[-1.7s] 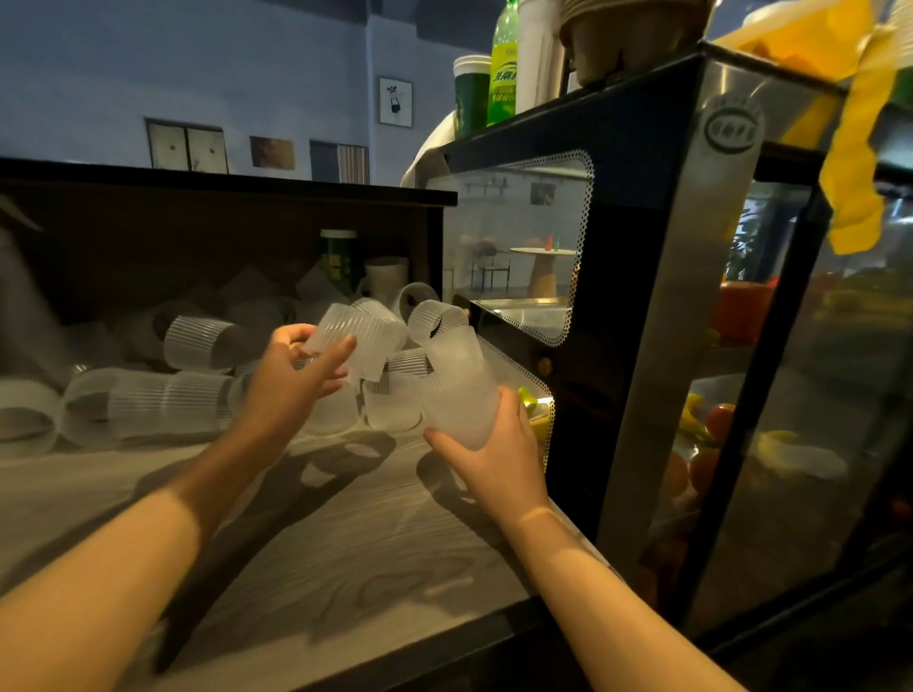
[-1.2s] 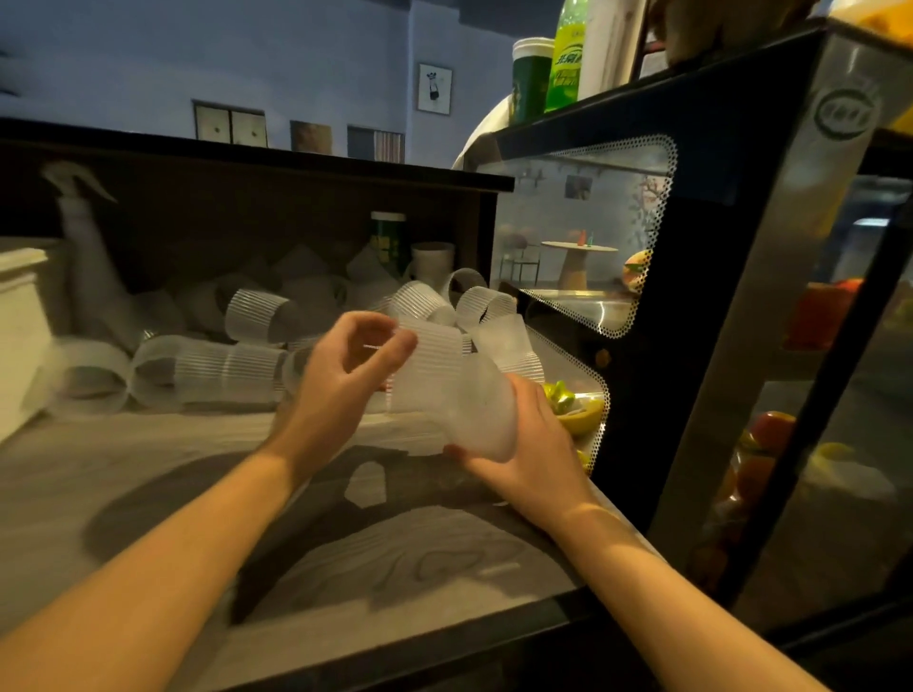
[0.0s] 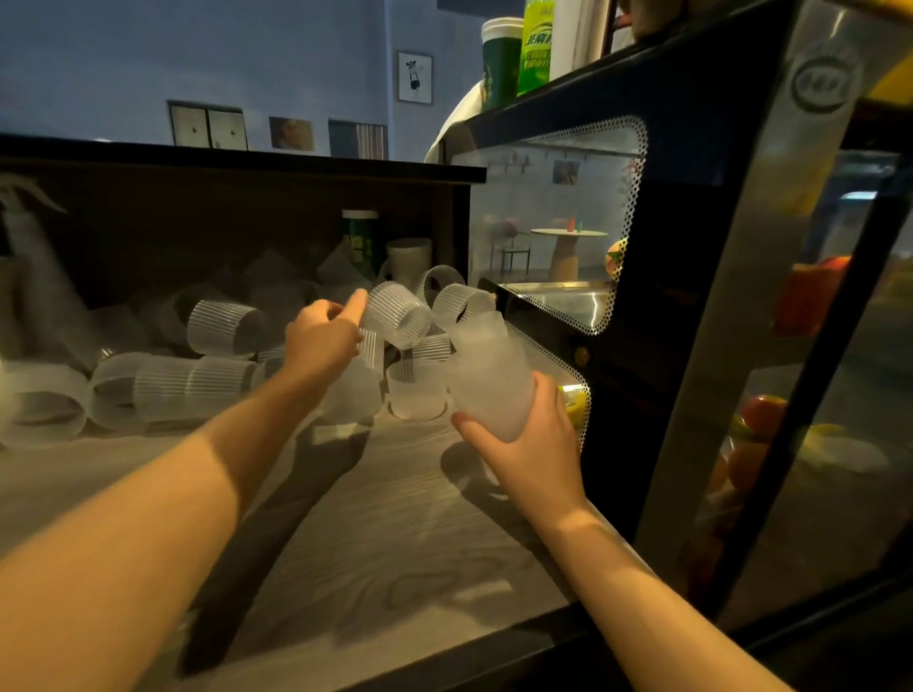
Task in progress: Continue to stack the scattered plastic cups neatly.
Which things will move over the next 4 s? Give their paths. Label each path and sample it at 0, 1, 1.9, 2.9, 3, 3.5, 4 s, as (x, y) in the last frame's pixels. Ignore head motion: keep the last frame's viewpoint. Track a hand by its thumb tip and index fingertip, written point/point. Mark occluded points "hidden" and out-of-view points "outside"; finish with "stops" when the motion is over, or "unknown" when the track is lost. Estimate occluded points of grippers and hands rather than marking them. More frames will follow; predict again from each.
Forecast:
stack of translucent ribbed plastic cups: (495, 399) (483, 401) (459, 407) (453, 405) (463, 401) (495, 395) (486, 394)
translucent ribbed plastic cup: (397, 314) (380, 298) (397, 337) hidden hidden hidden hidden
left hand: (361, 289)/(359, 315) (390, 291)/(348, 283) (415, 363)/(380, 287) (436, 394)/(403, 294) (447, 408)/(418, 306) (359, 377)/(326, 366) (369, 396)/(327, 381)
right hand: (454, 416)/(514, 373) (445, 427)/(501, 382) (429, 447)/(482, 380) (422, 451)/(475, 378) (426, 446)/(482, 377) (455, 416)/(516, 376) (449, 420)/(508, 378)

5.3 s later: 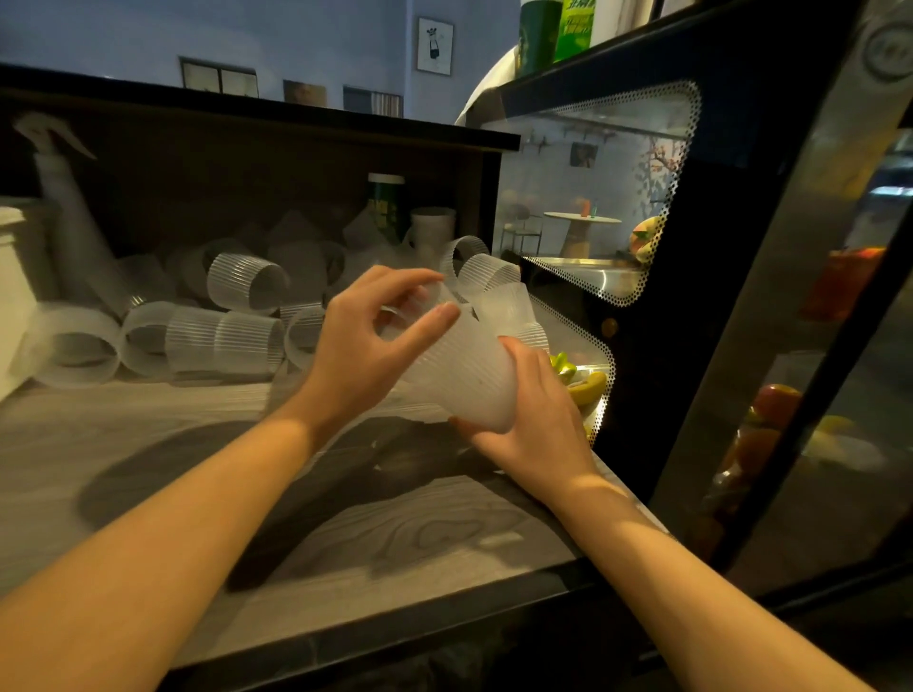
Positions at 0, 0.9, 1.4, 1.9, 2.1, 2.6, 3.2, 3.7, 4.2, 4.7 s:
stack of translucent ribbed plastic cups: (474, 382) (545, 358) (528, 357) (505, 357) (508, 352) (537, 358) (591, 395) (591, 397) (592, 399) (558, 395)
translucent ribbed plastic cup: hidden (446, 355) (402, 275) (476, 295) (486, 294) hidden hidden hidden hidden hidden
translucent ribbed plastic cup: hidden hidden hidden hidden hidden hidden (518, 353) (516, 353) (434, 326) (383, 303)
left hand: (449, 304)/(441, 274) (473, 348)/(403, 330) (396, 259)/(386, 268) (493, 280)/(450, 237) (495, 292)/(458, 246) (468, 310)/(457, 291) (494, 341)/(476, 342) (540, 349)/(497, 350) (448, 302)/(416, 289) (380, 272)/(382, 276)
right hand: (454, 425)/(495, 338) (509, 359)/(569, 339) (490, 376)/(553, 340) (471, 392)/(537, 334) (472, 391)/(538, 334) (494, 366)/(554, 335) (555, 416)/(598, 378) (554, 409)/(601, 377) (556, 410)/(604, 380) (514, 429)/(578, 369)

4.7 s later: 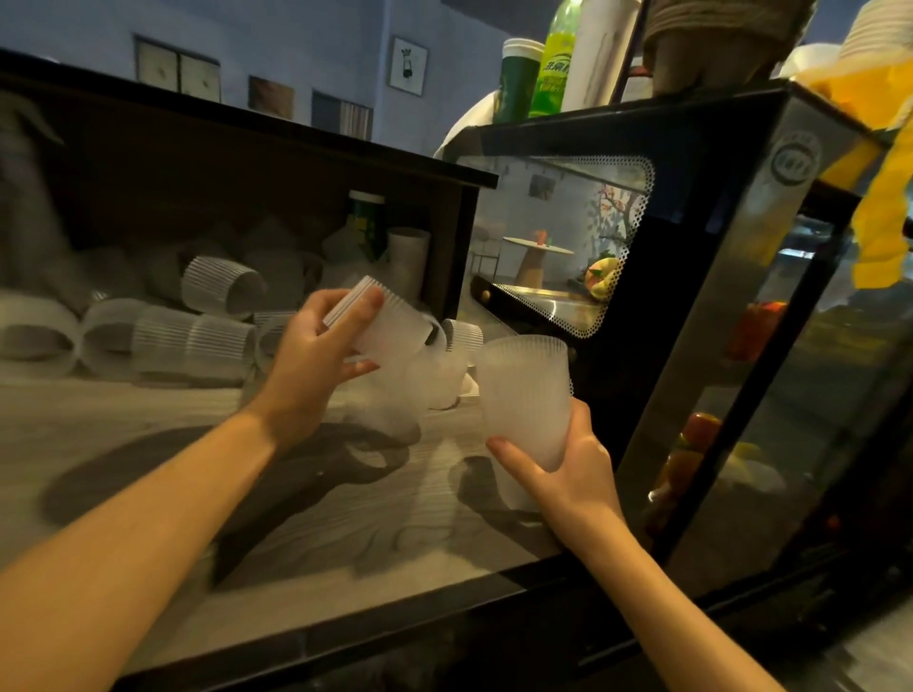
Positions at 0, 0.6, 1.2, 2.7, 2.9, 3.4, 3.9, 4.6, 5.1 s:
stack of translucent ribbed plastic cups: (526, 414) (461, 411) (498, 396) (470, 404) (463, 391) (472, 390) (359, 370) (355, 367) (324, 399)
translucent ribbed plastic cup: (437, 377) (437, 377) (437, 377) (427, 330) (436, 330) hidden hidden hidden hidden
translucent ribbed plastic cup: hidden hidden hidden (184, 382) (184, 382) (184, 382) outside (106, 301) (209, 342)
left hand: (378, 294)/(373, 296) (381, 286)/(392, 286) (412, 319)/(403, 289) (435, 329)/(409, 286) (449, 359)/(425, 293) (381, 312)/(374, 282) (150, 367)/(27, 293) (61, 255)/(16, 222) (171, 290)/(208, 270)
right hand: (487, 443)/(544, 391) (440, 456)/(483, 377) (462, 427)/(525, 375) (439, 444)/(502, 369) (439, 443)/(503, 370) (444, 433)/(501, 379) (333, 419)/(384, 354) (325, 414)/(384, 347) (291, 454)/(339, 347)

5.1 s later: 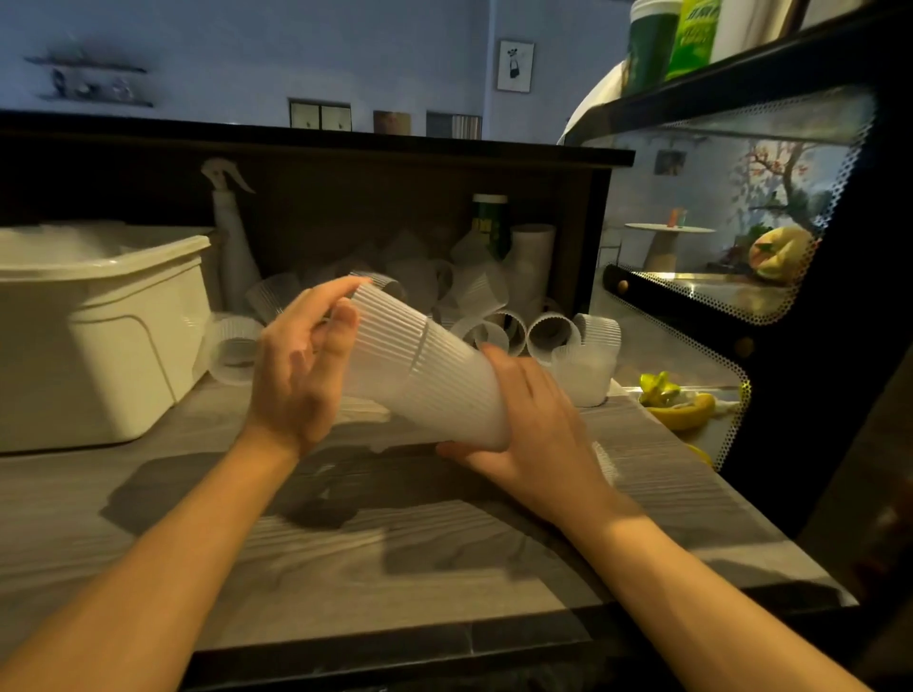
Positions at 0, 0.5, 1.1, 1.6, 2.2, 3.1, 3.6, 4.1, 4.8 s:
stack of translucent ribbed plastic cups: (468, 397) (466, 397) (671, 387) (671, 389) (644, 383) (589, 387) (593, 371) (577, 351) (582, 350)
translucent ribbed plastic cup: (581, 374) (581, 374) (581, 374) (582, 369) (523, 269) (565, 299) hidden hidden hidden
left hand: (345, 298)/(368, 279) (415, 350)/(431, 288) (512, 370)/(495, 326) (594, 375)/(554, 354) (503, 257)/(464, 242) (564, 312)/(520, 232) (570, 320)/(552, 276) (393, 269)/(371, 269) (398, 279)/(351, 282)
right hand: (441, 450)/(479, 345) (450, 447)/(480, 356) (633, 403)/(689, 369) (628, 399)/(695, 369) (607, 422)/(668, 365) (553, 439)/(619, 355) (555, 432)/(619, 355) (547, 381)/(604, 335) (549, 377)/(602, 338)

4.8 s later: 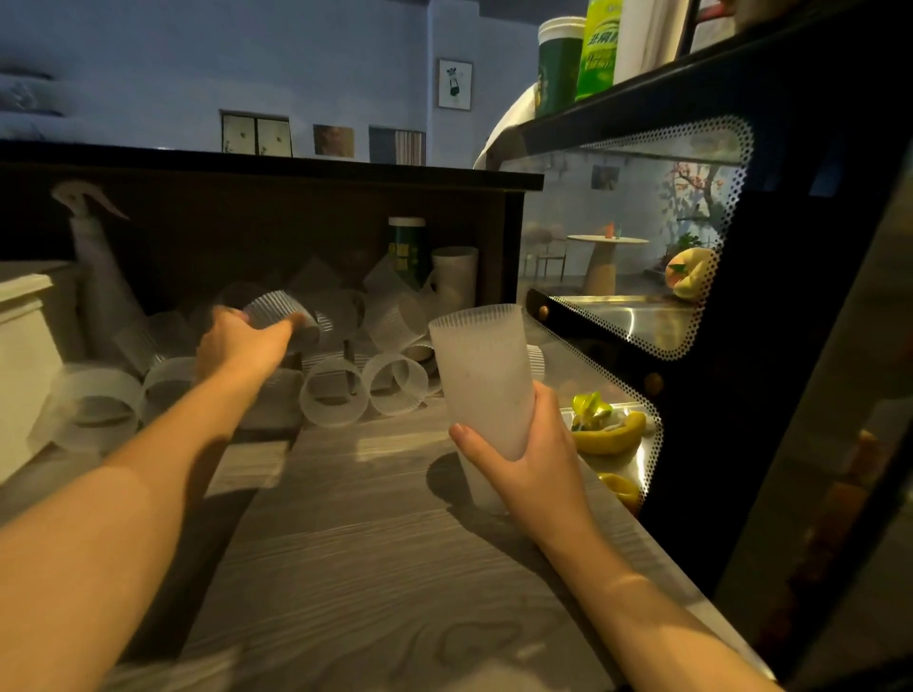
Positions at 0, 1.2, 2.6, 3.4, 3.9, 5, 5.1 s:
stack of translucent ribbed plastic cups: (488, 395) (461, 417) (513, 402) (452, 414) (425, 437) (511, 403) (514, 406)
translucent ribbed plastic cup: (281, 320) (393, 344) hidden hidden hidden hidden hidden
translucent ribbed plastic cup: (274, 398) (274, 398) (275, 393) (284, 327) (351, 392) hidden hidden
translucent ribbed plastic cup: (334, 394) (334, 394) (334, 394) (334, 394) hidden (355, 392) (337, 393)
left hand: (295, 316)/(242, 320) (411, 365)/(382, 284) (297, 415)/(259, 363) (236, 277)/(275, 284) (374, 353)/(402, 308) (357, 367)/(330, 382) (337, 368)/(323, 374)
right hand: (451, 430)/(512, 380) (436, 477)/(499, 375) (475, 439)/(544, 385) (438, 480)/(497, 381) (427, 500)/(468, 396) (486, 415)/(536, 391) (488, 414)/(536, 391)

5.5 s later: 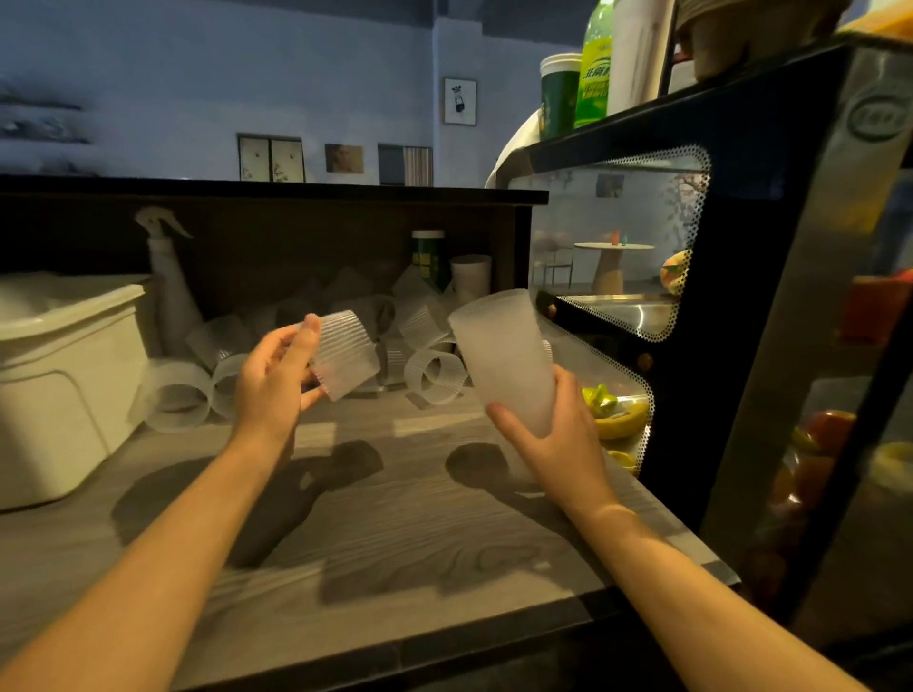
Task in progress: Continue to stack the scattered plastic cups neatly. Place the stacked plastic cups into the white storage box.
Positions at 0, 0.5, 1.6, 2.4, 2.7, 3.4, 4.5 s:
stack of translucent ribbed plastic cups: (509, 375) (456, 400) (425, 394) (100, 201) outside outside (44, 313)
left hand: (311, 318)/(319, 325) (303, 312)/(334, 312) (326, 333)/(360, 331) outside outside outside outside
right hand: (490, 406)/(539, 366) (453, 453)/(489, 371) (432, 450)/(463, 367) (133, 281)/(175, 197) outside/(2, 116) outside/(48, 268) (51, 339)/(95, 279)

